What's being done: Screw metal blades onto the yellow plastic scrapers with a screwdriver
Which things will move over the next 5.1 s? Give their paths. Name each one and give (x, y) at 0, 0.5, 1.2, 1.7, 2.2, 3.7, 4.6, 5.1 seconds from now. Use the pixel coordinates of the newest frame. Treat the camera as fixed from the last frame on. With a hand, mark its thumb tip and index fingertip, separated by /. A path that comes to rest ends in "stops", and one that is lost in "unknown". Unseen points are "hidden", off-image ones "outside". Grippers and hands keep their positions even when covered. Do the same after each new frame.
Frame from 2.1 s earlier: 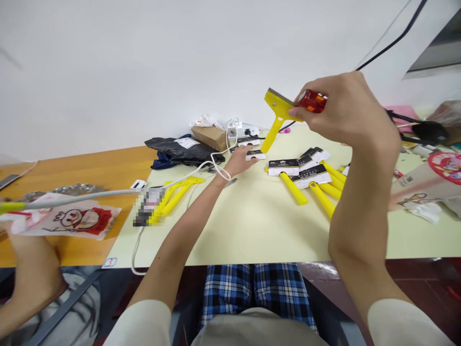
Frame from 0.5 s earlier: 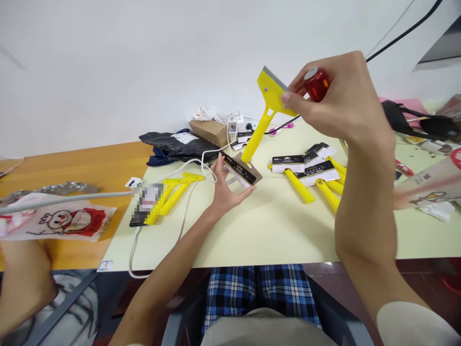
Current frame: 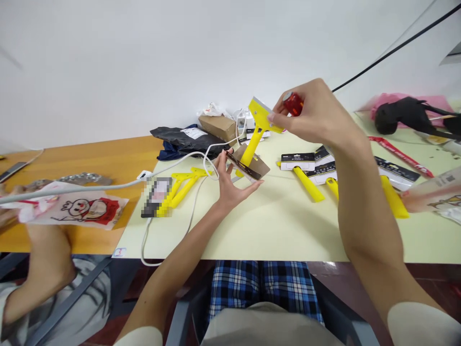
red-handled screwdriver: (293, 104) (258, 137) (262, 139) (275, 132) (279, 126) (293, 142) (285, 151) (289, 158)
yellow plastic scraper: (257, 132) (240, 162) (243, 173) (253, 176) (244, 178) (287, 182) (291, 186) (291, 187)
black and white card sleeve: (246, 165) (243, 160) (245, 152) (256, 152) (247, 153) (287, 164) (282, 167) (281, 166)
left hand: (264, 183)/(223, 150) (264, 179)/(220, 147) (255, 172)/(220, 143) (258, 177)/(252, 158) (243, 169)/(248, 166) (293, 188)/(288, 177) (227, 186)/(226, 186) (295, 188)/(285, 179)
right hand: (274, 120)/(281, 124) (251, 152)/(259, 150) (250, 155)/(266, 148) (259, 150)/(273, 145) (255, 142)/(267, 141) (291, 156)/(293, 150) (276, 163)/(280, 156) (288, 170)/(290, 167)

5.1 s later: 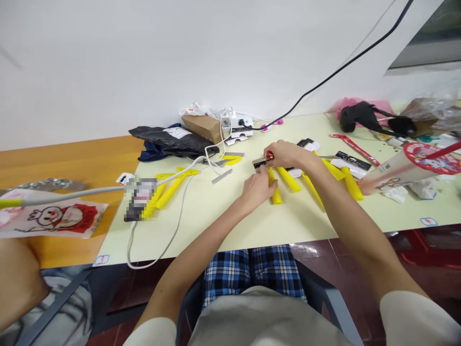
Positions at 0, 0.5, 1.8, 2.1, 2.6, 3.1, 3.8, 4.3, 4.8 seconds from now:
red-handled screwdriver: (270, 155) (267, 159) (251, 135) (258, 130) (255, 133) (250, 139) (245, 147) (262, 109) (257, 126)
yellow plastic scraper: (273, 181) (261, 173) (237, 169) (245, 165) (249, 174) (231, 177) (246, 181) stops
black and white card sleeve: (263, 162) (258, 161) (241, 160) (250, 173) (256, 181) (229, 178) (241, 189) (249, 193) (247, 189)
left hand: (276, 181)/(267, 174) (266, 176)/(260, 168) (215, 158)/(247, 169) (228, 160)/(229, 148) (247, 163)/(251, 161) (236, 164)/(248, 164) (233, 158)/(252, 168) (248, 171)/(257, 170) (246, 172)/(252, 171)
right hand: (269, 166)/(271, 163) (265, 165)/(267, 167) (242, 150)/(246, 149) (245, 145)/(252, 145) (248, 148)/(255, 145) (236, 152)/(256, 149) (238, 161)/(253, 150) (230, 106)/(251, 126) (231, 85)/(248, 125)

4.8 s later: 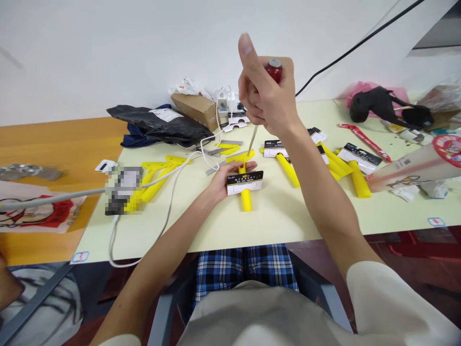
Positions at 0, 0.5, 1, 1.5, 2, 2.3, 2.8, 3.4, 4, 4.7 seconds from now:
red-handled screwdriver: (264, 101) (260, 107) (262, 115) (273, 121) (269, 123) (271, 122) (261, 120) (260, 119) (260, 122) (255, 114)
yellow plastic scraper: (243, 177) (244, 177) (245, 177) (245, 178) (245, 177) (244, 177) (244, 175) (245, 174) (245, 174) (225, 169)
black and white card sleeve: (245, 183) (245, 183) (247, 182) (247, 182) (245, 182) (245, 183) (244, 181) (246, 179) (246, 178) (225, 176)
left hand: (244, 163)/(251, 162) (244, 164)/(252, 163) (244, 165)/(251, 163) (244, 164)/(251, 163) (243, 164)/(251, 162) (243, 164)/(251, 162) (242, 163)/(250, 160) (242, 161)/(252, 161) (241, 160)/(250, 160) (223, 155)/(226, 153)
right hand: (228, 25)/(251, 100) (229, 67)/(247, 100) (258, 104)/(258, 96) (269, 107)/(278, 116) (266, 111)/(264, 108) (264, 104)/(274, 101) (263, 116)/(256, 97) (264, 114)/(255, 101) (262, 119)/(254, 103) (256, 107)/(253, 104)

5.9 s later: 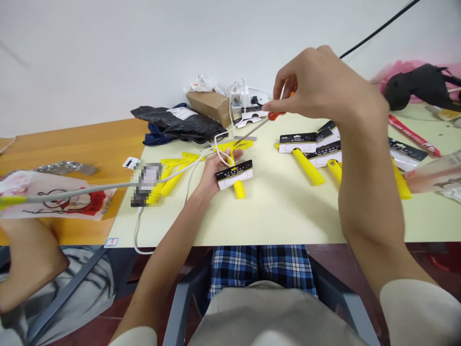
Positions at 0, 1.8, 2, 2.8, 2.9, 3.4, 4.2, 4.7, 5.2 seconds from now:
red-handled screwdriver: (272, 116) (278, 109) (278, 116) (279, 118) (277, 120) (276, 121) (249, 117) (228, 129) (231, 138)
right hand: (265, 109)/(281, 109) (281, 115)/(284, 110) (278, 117)/(291, 121) (282, 122)/(287, 115) (275, 123)/(284, 119) (282, 127)/(286, 123) (248, 136)/(257, 129) (240, 146)/(244, 143) (244, 146)/(251, 141)

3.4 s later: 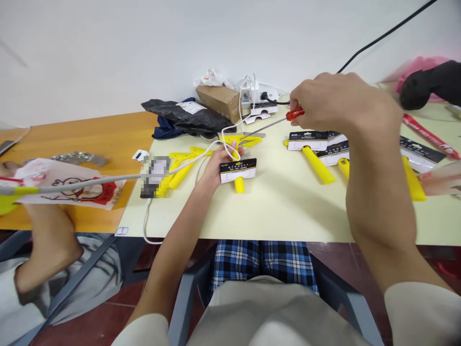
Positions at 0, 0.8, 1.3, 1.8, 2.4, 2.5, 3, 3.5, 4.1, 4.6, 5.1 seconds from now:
red-handled screwdriver: (290, 116) (262, 111) (240, 123) (242, 133) (241, 134) (242, 135) (255, 124) (257, 131) (245, 129) (248, 130) (261, 100)
yellow plastic scraper: (236, 161) (238, 161) (240, 162) (243, 162) (243, 163) (243, 162) (240, 159) (237, 157) (246, 166) (249, 167) (252, 143)
black and white card sleeve: (238, 170) (239, 172) (240, 173) (243, 175) (244, 174) (244, 175) (242, 171) (241, 169) (247, 181) (248, 179) (252, 160)
left hand: (237, 144)/(234, 146) (238, 147)/(238, 147) (240, 147)/(239, 148) (242, 150)/(240, 148) (244, 147)/(242, 148) (245, 148)/(242, 149) (239, 142)/(237, 148) (234, 141)/(232, 146) (247, 150)/(247, 151) (251, 149)/(249, 151) (237, 138)/(251, 145)
right hand: (296, 122)/(300, 119) (260, 132)/(270, 125) (251, 141)/(255, 138) (255, 142)/(262, 136) (252, 144)/(258, 138) (251, 144)/(257, 138) (266, 132)/(265, 129) (265, 145)/(268, 142) (251, 145)/(260, 145) (253, 147)/(267, 144) (260, 126)/(271, 130)

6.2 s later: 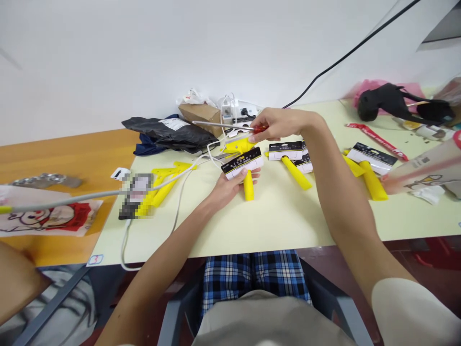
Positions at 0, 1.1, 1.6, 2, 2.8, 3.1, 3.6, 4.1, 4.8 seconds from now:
red-handled screwdriver: (240, 128) (238, 135) (260, 139) (273, 133) (272, 129) (250, 150) (259, 139) (250, 141) (255, 139)
yellow plastic scraper: (245, 166) (240, 184) (266, 180) (281, 179) (274, 184) (276, 179) (287, 165) stops
black and white card sleeve: (242, 162) (240, 160) (263, 157) (274, 158) (261, 164) (267, 157) (280, 146) stops
yellow plastic scraper: (168, 184) (168, 184) (168, 184) (168, 184) (170, 179) (168, 177) (212, 199) (246, 203) (246, 204)
left hand: (248, 169)/(252, 165) (242, 164)/(244, 164) (259, 162)/(260, 165) (275, 168)/(268, 176) (191, 171)/(184, 163) (178, 173)/(178, 161) (211, 185)/(211, 179) (247, 188)/(237, 169) (230, 155)/(233, 151)
right hand: (249, 145)/(263, 140) (243, 153)/(260, 147) (271, 160)/(276, 147) (276, 152)/(288, 141) (248, 156)/(264, 153) (236, 173)/(242, 170) (247, 162)/(257, 157) (246, 165)/(253, 160) (247, 159)/(256, 155)

